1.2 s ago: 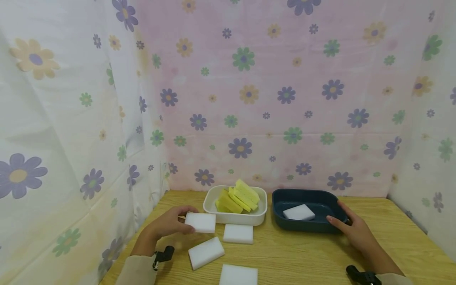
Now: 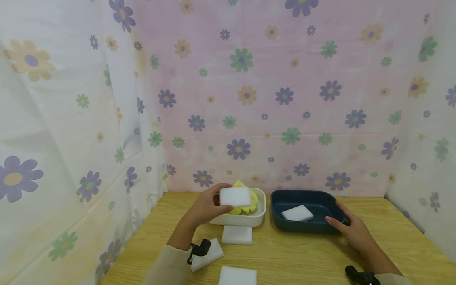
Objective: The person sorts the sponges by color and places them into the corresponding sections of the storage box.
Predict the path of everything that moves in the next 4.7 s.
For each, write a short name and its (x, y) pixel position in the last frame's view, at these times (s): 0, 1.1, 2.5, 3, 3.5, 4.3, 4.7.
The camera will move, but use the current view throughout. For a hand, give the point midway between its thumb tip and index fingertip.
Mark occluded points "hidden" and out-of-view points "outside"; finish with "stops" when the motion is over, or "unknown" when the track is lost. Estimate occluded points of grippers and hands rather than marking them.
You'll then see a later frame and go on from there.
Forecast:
white rectangular sponge: (235, 197) (267, 190) (277, 205) (281, 206) (287, 214) stops
left hand: (228, 197) (259, 188) (267, 202) (268, 203) (270, 211) (267, 201) (260, 203)

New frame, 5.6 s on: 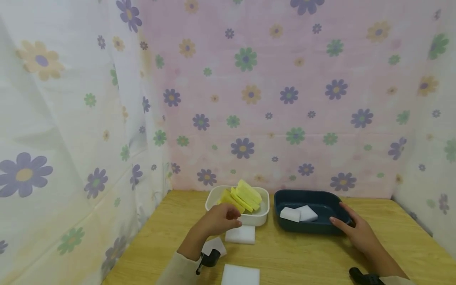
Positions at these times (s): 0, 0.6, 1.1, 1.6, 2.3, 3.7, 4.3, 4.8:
white rectangular sponge: (241, 234) (241, 234) (243, 236) (250, 238) (251, 242) (257, 226) (258, 218) (260, 208)
left hand: (236, 221) (231, 225) (233, 230) (236, 237) (237, 241) (246, 224) (247, 217) (247, 209)

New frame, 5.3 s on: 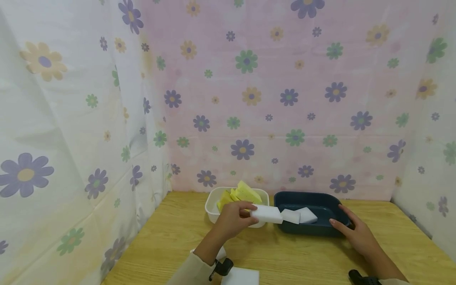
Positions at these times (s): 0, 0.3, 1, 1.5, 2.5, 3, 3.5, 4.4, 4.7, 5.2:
white rectangular sponge: (266, 214) (272, 213) (287, 213) (287, 212) (294, 215) stops
left hand: (254, 214) (261, 214) (280, 213) (282, 209) (279, 211) (276, 208) (257, 214) (236, 263) (232, 276) (232, 277)

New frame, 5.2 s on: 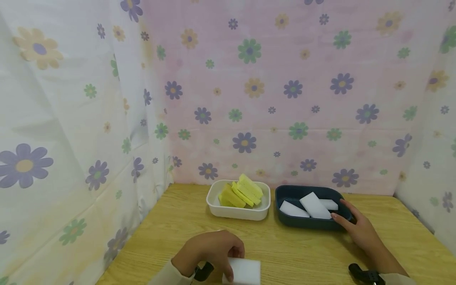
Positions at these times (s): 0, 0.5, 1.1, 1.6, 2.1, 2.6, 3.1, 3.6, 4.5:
white rectangular sponge: (244, 272) (245, 266) (249, 262) (257, 244) (269, 237) (280, 212) (284, 177) (294, 174) (289, 197)
left hand: (233, 269) (235, 264) (240, 256) (249, 243) (258, 238) (269, 217) (276, 180) (283, 184) (282, 206)

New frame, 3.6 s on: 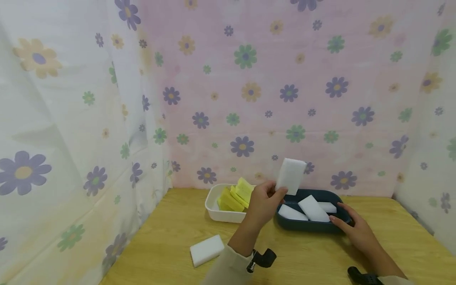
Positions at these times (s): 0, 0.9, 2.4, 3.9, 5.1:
white rectangular sponge: (291, 177) (287, 199) (307, 207) stops
left hand: (281, 187) (280, 209) (280, 207) (242, 227) (212, 250)

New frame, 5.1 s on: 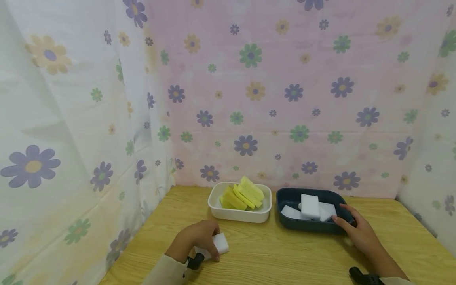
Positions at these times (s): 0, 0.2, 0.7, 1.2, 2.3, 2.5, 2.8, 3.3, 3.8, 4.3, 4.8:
white rectangular sponge: (214, 246) (218, 246) (220, 248) (226, 238) (236, 225) (243, 223) (254, 220) (272, 208) (289, 194) (297, 191) (303, 207)
left hand: (215, 248) (219, 248) (222, 248) (229, 239) (236, 216) (241, 216) (251, 212) (267, 199) (277, 194) (280, 194) (281, 208)

